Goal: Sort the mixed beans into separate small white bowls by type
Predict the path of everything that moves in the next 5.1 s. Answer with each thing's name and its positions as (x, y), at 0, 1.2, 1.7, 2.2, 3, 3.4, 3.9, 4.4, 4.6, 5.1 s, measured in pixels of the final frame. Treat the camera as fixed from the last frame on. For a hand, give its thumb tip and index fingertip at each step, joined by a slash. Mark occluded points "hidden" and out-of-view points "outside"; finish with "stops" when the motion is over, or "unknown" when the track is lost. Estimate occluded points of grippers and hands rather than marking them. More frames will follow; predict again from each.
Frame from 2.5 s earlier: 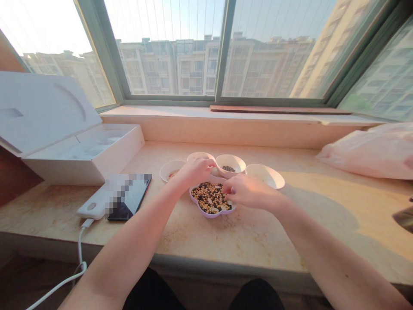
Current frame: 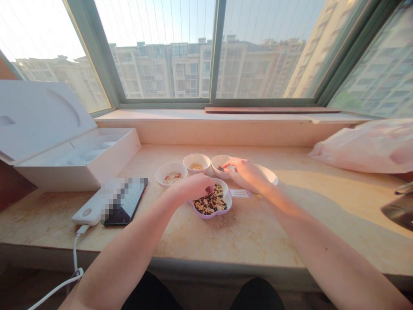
left hand: (205, 192)/(205, 200) (196, 166)/(195, 172) (192, 162)/(192, 169) (198, 192)/(198, 198) (199, 168)/(198, 175) (191, 161)/(191, 167) (193, 162)/(193, 170) (198, 187)/(203, 193) (197, 187)/(204, 193) (203, 188)/(207, 195)
right hand: (226, 168)/(223, 170) (210, 190)/(205, 193) unknown

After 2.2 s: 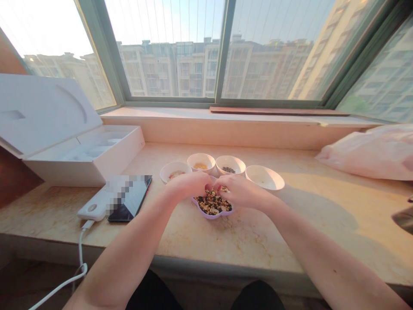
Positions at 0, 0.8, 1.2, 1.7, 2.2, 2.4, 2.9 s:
left hand: (202, 192)/(203, 198) (204, 168)/(203, 175) (196, 160)/(196, 167) (198, 162)/(198, 170) (202, 187)/(207, 194) (202, 187)/(208, 194) (208, 188)/(211, 195)
right hand: (221, 192)/(214, 196) (210, 197)/(205, 203) (210, 199)/(209, 207) (220, 174)/(222, 179) (234, 165)/(234, 169) stops

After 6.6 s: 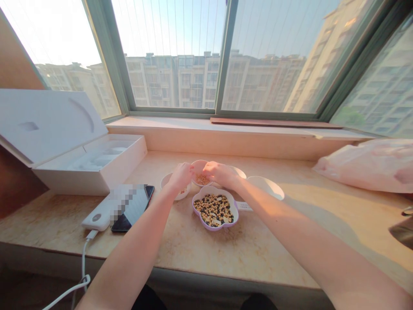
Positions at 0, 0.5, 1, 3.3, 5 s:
right hand: (209, 177)/(205, 180) (206, 181)/(204, 186) (203, 186)/(202, 189) (203, 184)/(200, 185) (200, 176)/(201, 177)

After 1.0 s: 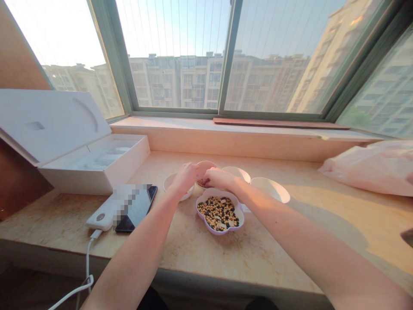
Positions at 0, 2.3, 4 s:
right hand: (207, 186)/(206, 190) (206, 185)/(203, 186) (203, 177)/(205, 177)

